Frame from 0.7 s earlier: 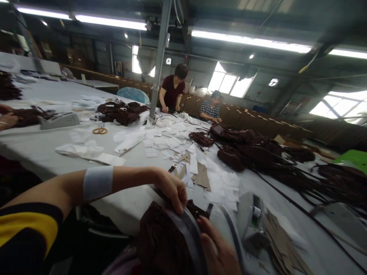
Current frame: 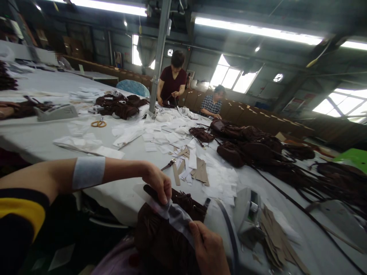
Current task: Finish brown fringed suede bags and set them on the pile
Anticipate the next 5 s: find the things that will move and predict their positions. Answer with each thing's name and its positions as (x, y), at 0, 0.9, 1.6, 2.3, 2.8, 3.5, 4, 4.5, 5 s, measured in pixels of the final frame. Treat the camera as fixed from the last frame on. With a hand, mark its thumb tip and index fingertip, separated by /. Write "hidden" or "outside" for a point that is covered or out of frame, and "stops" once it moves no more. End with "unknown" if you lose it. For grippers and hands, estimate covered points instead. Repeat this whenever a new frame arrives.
bag strap wrapped in white tissue: (177, 217) (183, 228) (192, 222) (195, 239) (191, 232) (188, 225) (184, 229) (187, 215) (189, 210)
left hand: (165, 207)/(164, 208) (185, 221)/(181, 219) (190, 204)/(187, 207) (191, 247)/(200, 229) (197, 232)/(195, 234) (190, 209)/(186, 215) (187, 208)/(187, 220) (186, 188)/(186, 197) (188, 198)/(191, 194)
right hand: (190, 222)/(189, 237) (196, 231)/(189, 218) (181, 236)/(183, 225) (188, 244)/(189, 238) (189, 232)/(196, 216) (184, 230)/(188, 220) (184, 233)/(182, 237) (183, 216)/(184, 225) (185, 210)/(188, 224)

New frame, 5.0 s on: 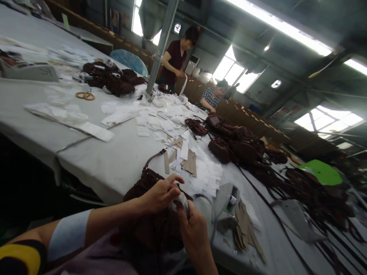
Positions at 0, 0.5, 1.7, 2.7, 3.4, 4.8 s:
bag strap wrapped in white tissue: (181, 201) (180, 194) (198, 179) (203, 170) (199, 182) (198, 135)
left hand: (183, 190)/(184, 185) (179, 166)/(180, 176) (198, 145)/(197, 152) (217, 143)/(209, 150) (219, 190)/(218, 175) (215, 120)/(206, 126)
right hand: (177, 201)/(177, 213) (177, 195)/(173, 196) (195, 176)/(193, 178) (193, 182)/(200, 178) (198, 187)/(195, 184) (210, 160)/(217, 140)

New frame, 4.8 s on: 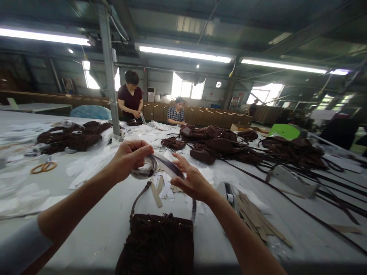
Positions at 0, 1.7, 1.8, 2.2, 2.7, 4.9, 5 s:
bag strap wrapped in white tissue: (148, 164) (158, 181) (160, 183) (158, 197) (151, 220) (146, 225) (141, 223)
left hand: (152, 148)/(149, 154) (153, 155)/(155, 162) (151, 156)/(153, 163) (143, 170)/(151, 174) (154, 194)/(162, 190) unknown
right hand: (168, 181)/(171, 158) (163, 184)/(163, 189) (161, 187)/(161, 188) (159, 196)/(158, 197) (158, 217)/(158, 218) (137, 235)/(146, 228) (131, 232)/(143, 220)

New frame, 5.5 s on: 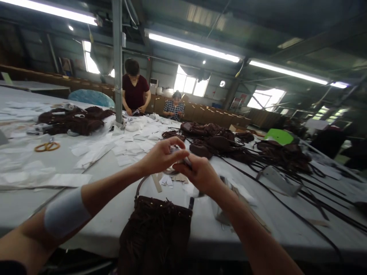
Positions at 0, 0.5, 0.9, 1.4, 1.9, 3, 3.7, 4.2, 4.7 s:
bag strap wrapped in white tissue: (179, 157) (176, 164) (160, 156) (151, 164) (154, 168) (172, 177) (172, 185) (168, 194) (166, 191)
left hand: (187, 153)/(182, 150) (186, 148)/(183, 151) (167, 142)/(164, 147) (155, 154)/(151, 159) (153, 151)/(149, 158) (169, 156)/(168, 162) (172, 168)/(172, 175) (173, 184)/(174, 189) (167, 178)/(163, 186)
right hand: (176, 165)/(182, 167) (177, 163)/(178, 167) (183, 187)/(180, 190) (181, 183)/(182, 173) (172, 168)/(172, 179) (172, 180)/(174, 183) (174, 186)/(173, 189) (171, 195)/(172, 196) (184, 179)/(176, 184)

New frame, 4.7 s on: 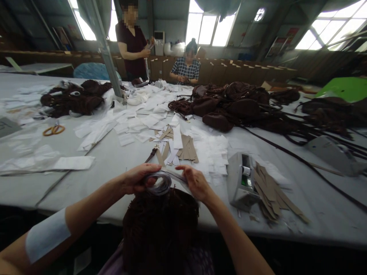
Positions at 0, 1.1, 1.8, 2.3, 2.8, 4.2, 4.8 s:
bag strap wrapped in white tissue: (161, 183) (162, 198) (165, 192) (167, 188) (166, 192) (181, 207) (172, 205)
tan and white paper strip: hidden hidden (264, 179) (247, 189) (177, 204) (170, 242) (174, 237)
left hand: (162, 167)/(157, 177) (154, 189)/(158, 185) unknown
right hand: (186, 168)/(177, 171) (235, 178)/(228, 177) (266, 185)/(268, 187) (247, 191)/(248, 184) (183, 207)/(184, 212) (170, 186)/(169, 183) (172, 203)/(168, 209)

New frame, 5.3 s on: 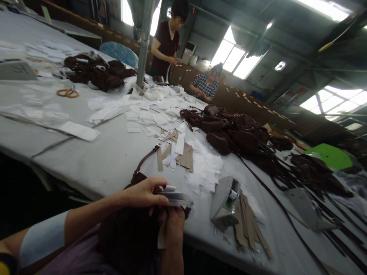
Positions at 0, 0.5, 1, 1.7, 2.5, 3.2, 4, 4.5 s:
bag strap wrapped in white tissue: (174, 199) (169, 197) (167, 198) (164, 210) (167, 218) (165, 226) (155, 221) (157, 214)
tan and white paper strip: (163, 223) (158, 214) (158, 212) (165, 205) (167, 212) (166, 228) (160, 212) (162, 206)
left hand: (170, 202)/(173, 196) (163, 198)/(166, 197) (163, 200)/(165, 197) (162, 215)/(164, 215) (159, 223)/(164, 220) (159, 241)/(180, 197) (160, 217)/(160, 216) (164, 201)/(164, 203)
right hand: (167, 197)/(163, 203) (181, 204)/(184, 198) (184, 189)/(182, 182) (166, 210)/(164, 209) (173, 210)/(168, 188) (174, 223)/(165, 224) (166, 211)/(160, 217) (163, 221)/(160, 207)

